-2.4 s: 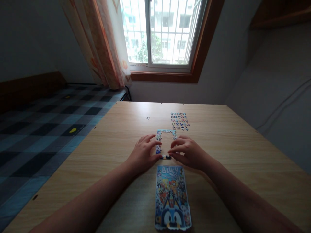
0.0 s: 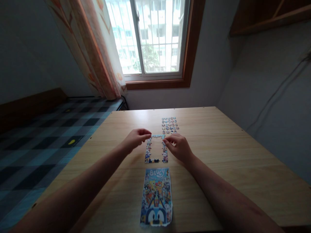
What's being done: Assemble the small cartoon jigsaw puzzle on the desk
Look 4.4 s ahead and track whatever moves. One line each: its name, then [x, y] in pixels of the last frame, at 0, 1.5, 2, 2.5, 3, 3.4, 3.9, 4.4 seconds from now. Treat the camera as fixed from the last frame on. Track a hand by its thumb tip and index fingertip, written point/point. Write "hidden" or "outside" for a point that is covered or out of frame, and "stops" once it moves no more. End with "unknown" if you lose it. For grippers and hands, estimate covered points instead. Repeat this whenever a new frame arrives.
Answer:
multicolored puzzle edge piece: [150, 135] [155, 157] [158, 161] [159, 162] [161, 161] stops
left hand: [151, 136]/[151, 136] [155, 158]/[156, 157] [156, 163]/[159, 162] [156, 163]/[159, 162] [158, 162]/[162, 163] [159, 163]/[162, 163] stops
right hand: [164, 140]/[164, 144] [162, 160]/[162, 163] [162, 162]/[162, 166] [162, 164]/[161, 167] [167, 160]/[165, 163] stops

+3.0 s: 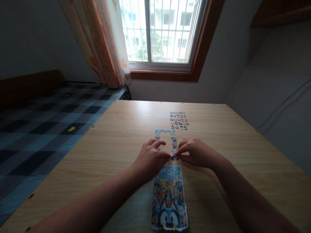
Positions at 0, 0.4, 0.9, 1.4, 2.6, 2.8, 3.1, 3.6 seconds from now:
left hand: [168, 158]/[172, 159] [169, 159]/[172, 159] [169, 158]/[173, 159] [170, 160]/[175, 159] [156, 145]/[152, 133] [157, 151]/[152, 133] unknown
right hand: [178, 156]/[175, 160] [178, 158]/[175, 162] [179, 157]/[175, 161] [180, 157]/[176, 161] [178, 155]/[176, 155] [178, 155]/[182, 154] [181, 160]/[186, 157] [182, 158]/[188, 156]

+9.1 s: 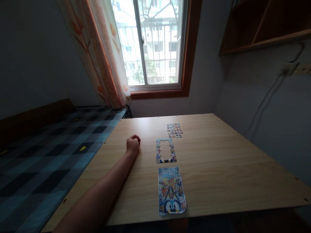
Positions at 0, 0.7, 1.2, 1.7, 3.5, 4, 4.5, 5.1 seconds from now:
left hand: [138, 142]/[139, 140] [143, 140]/[146, 138] [144, 140]/[147, 139] stops

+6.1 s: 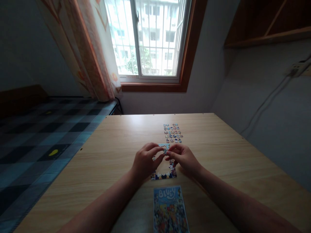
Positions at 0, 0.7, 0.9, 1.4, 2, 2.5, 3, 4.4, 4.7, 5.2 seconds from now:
left hand: [163, 154]/[164, 150] [160, 149]/[162, 146] [162, 146]/[163, 143] [163, 149]/[163, 145] [163, 148]/[164, 145] [163, 148]/[165, 148] [159, 143]/[163, 142] [144, 139]/[148, 136] stops
right hand: [166, 152]/[169, 153] [173, 146]/[168, 145] [171, 144]/[167, 144] [171, 146]/[166, 146] [171, 148]/[166, 148] [171, 147]/[166, 148] [171, 147]/[166, 147] [185, 134]/[182, 130] [184, 132]/[181, 129] [182, 120]/[181, 119]

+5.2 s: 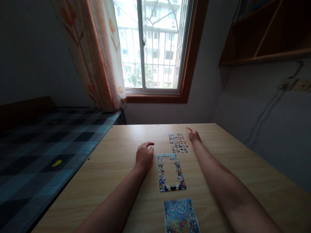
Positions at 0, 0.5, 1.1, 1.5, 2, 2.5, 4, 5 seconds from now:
blue and white inner puzzle piece: [173, 135] [173, 135] [173, 135] [173, 135] [162, 138] [161, 141] [155, 139] [168, 149]
left hand: [150, 148]/[154, 145] [150, 149]/[154, 145] [150, 148]/[154, 146] [149, 149]/[154, 146] [149, 149]/[154, 146] [149, 149]/[153, 145] [154, 143]/[153, 141] [167, 150]/[168, 150]
right hand: [187, 129]/[185, 128] [191, 125]/[189, 125] [185, 121]/[182, 120] [174, 131]/[170, 131] [168, 136]/[161, 136] [160, 141]/[161, 140] [155, 138]/[157, 138] [169, 146]/[171, 146]

